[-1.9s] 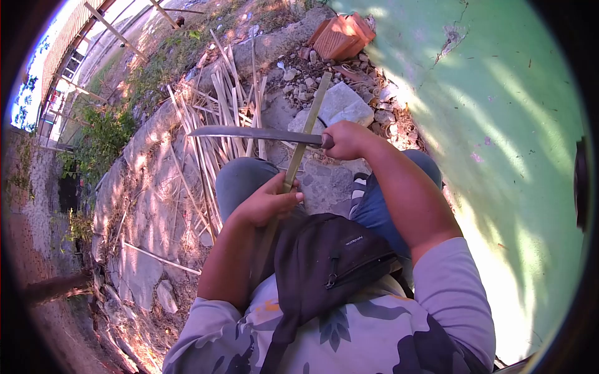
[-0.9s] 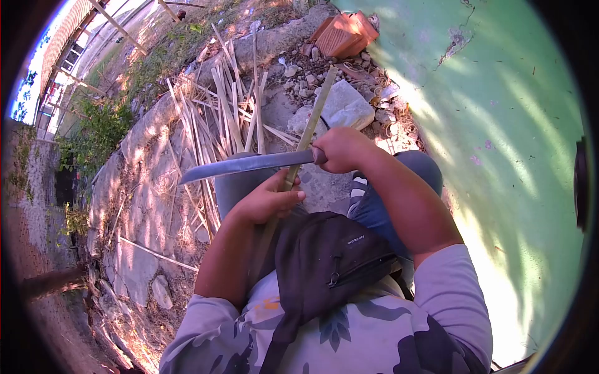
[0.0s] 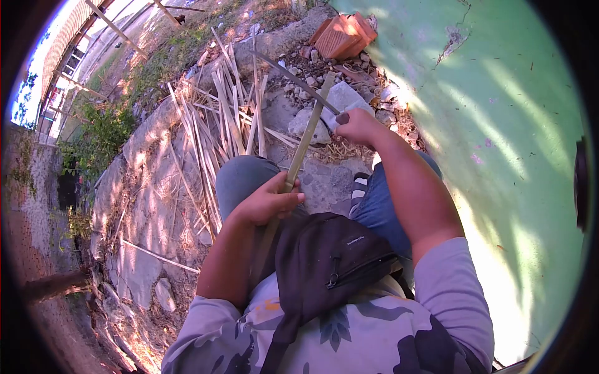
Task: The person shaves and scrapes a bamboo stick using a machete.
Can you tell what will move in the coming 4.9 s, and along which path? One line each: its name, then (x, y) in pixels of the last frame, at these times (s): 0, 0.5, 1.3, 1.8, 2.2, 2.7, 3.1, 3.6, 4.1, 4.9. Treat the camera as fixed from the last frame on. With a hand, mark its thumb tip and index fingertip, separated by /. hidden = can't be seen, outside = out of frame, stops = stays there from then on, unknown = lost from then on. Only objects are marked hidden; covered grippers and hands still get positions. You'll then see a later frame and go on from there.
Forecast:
long steel machete: (299, 82) (263, 130) (304, 80) (286, 91) (256, 173) (270, 111) (304, 79) (264, 143) (259, 96) (255, 127)
flat bamboo stick: (290, 179) (290, 180) (291, 178) (289, 177) (289, 175) (290, 175) (290, 176) (287, 179) (274, 154) (280, 162)
left hand: (303, 197)/(300, 185) (304, 199)/(301, 186) (304, 199)/(301, 186) (300, 198)/(296, 184) (298, 199)/(296, 186) (294, 203)/(297, 184) (295, 202)/(297, 184) (291, 188)/(298, 184) (275, 161)/(283, 165) (275, 165)/(283, 177)
right hand: (335, 132)/(339, 129) (329, 151)/(327, 145) (341, 131)/(341, 127) (337, 136)/(336, 130) (327, 163)/(327, 154) (332, 145)/(331, 138) (344, 127)/(343, 121) (333, 148)/(331, 140) (335, 127)/(340, 116) (332, 136)/(335, 128)

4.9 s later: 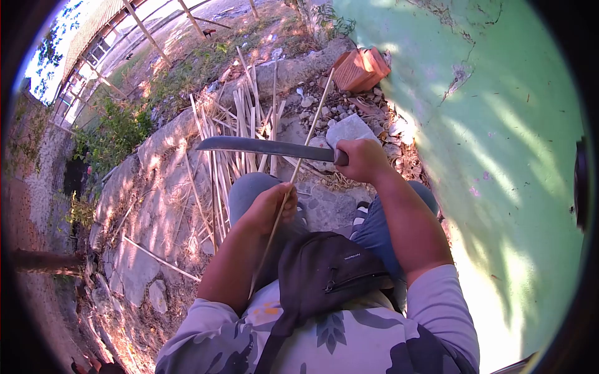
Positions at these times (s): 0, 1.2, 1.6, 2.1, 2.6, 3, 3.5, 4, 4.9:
long steel machete: (272, 148) (275, 148) (282, 133) (281, 136) (277, 141) (283, 133) (284, 133) (276, 148) (279, 145)
left hand: (287, 183)/(293, 195) (307, 200)/(302, 201) (305, 198)/(301, 201) (307, 200)/(300, 203) (309, 203)/(300, 200) (309, 205)/(300, 201) (309, 206)/(299, 199) (308, 205)/(299, 199) (300, 196)/(297, 195)
right hand: (340, 162)/(343, 156) (334, 176)/(337, 170) (336, 172)/(338, 167) (336, 174)/(338, 169) (336, 175)/(335, 171) (337, 171)/(340, 166) (337, 172)/(339, 167) (337, 177)/(338, 172) (340, 158)/(346, 151)

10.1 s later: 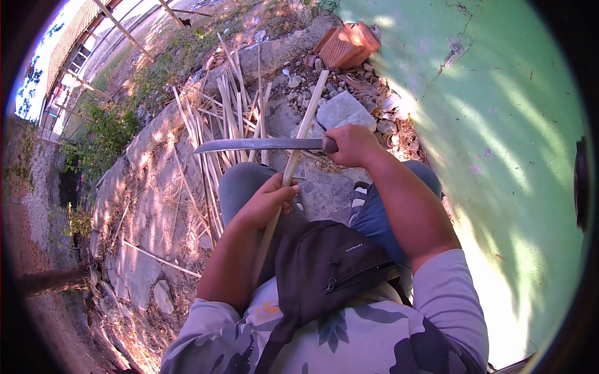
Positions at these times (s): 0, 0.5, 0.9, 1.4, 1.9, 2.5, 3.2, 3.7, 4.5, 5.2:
long steel machete: (266, 143) (266, 143) (267, 144) (270, 123) (269, 122) (262, 148) (257, 156) (249, 161) (270, 153) (270, 145)
flat bamboo stick: (288, 173) (288, 174) (289, 173) (288, 174) (289, 173) (290, 174) (281, 193) (274, 197) (297, 164) (295, 145)
left hand: (298, 188)/(298, 184) (297, 186)/(297, 186) (297, 186)/(296, 187) (299, 190)/(296, 187) (298, 184)/(293, 191) (297, 184)/(294, 192) (292, 196)/(294, 198) (278, 208)/(285, 210) (294, 190)/(299, 194) (279, 171)/(290, 182)
right hand: (330, 154)/(333, 145) (331, 153)/(334, 145) (331, 154)/(334, 146) (332, 149)/(333, 142) (333, 150)/(334, 144) (331, 161)/(332, 153) (330, 155)/(335, 146) (332, 159)/(335, 149) (347, 149)/(349, 144) (344, 147)/(345, 138)

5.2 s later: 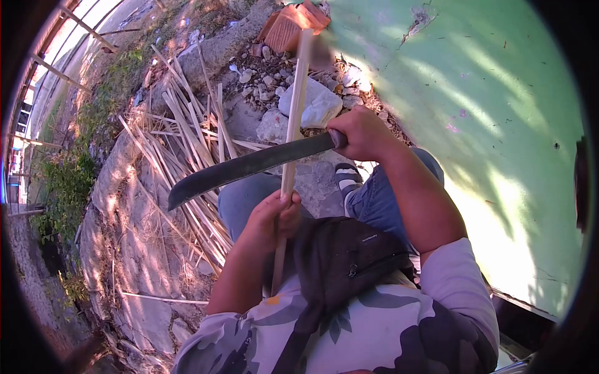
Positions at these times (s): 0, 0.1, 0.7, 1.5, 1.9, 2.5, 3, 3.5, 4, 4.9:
long steel machete: (256, 163) (247, 170) (246, 175) (274, 92) (251, 134) (247, 125) (254, 117) (247, 109) (250, 106) (243, 128)
flat bamboo stick: (290, 159) (284, 170) (286, 197) (296, 187) (291, 184) (285, 187) stops
left hand: (282, 193)/(296, 199) (280, 198)/(291, 203) (296, 207)/(293, 206) (305, 214)/(299, 204) (298, 214)/(296, 204) (293, 212)/(290, 202) (284, 211)/(284, 201) (288, 211)/(285, 202) (291, 215)/(286, 203) (291, 215)/(285, 202)
right hand: (338, 145)/(337, 136) (331, 150)/(330, 141) (327, 168)/(329, 157) (333, 136)/(332, 132) (329, 149)/(331, 140) (323, 140)/(326, 130) (328, 130)/(336, 119) (320, 133)/(322, 128) (321, 136)/(326, 132) (320, 145)/(321, 138)

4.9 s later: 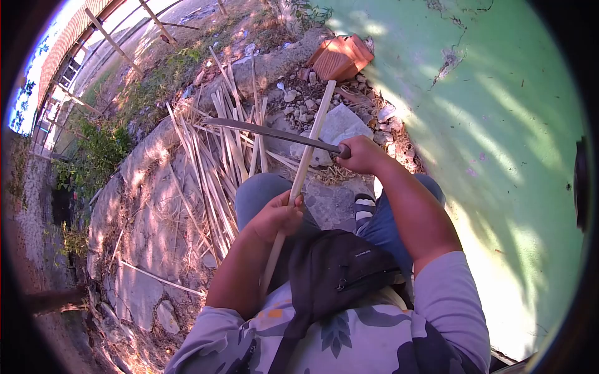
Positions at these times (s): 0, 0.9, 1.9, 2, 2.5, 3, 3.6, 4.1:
long steel machete: (277, 134) (259, 154) (275, 131) (272, 132) (275, 136) (275, 136) (271, 162) (273, 154)
right hand: (340, 162)/(343, 157) (333, 170)/(333, 166) (340, 161)/(343, 156) (339, 160)/(341, 155) (344, 159)/(346, 154) (345, 160)/(345, 155) (343, 165)/(346, 159) (347, 159)/(351, 153)

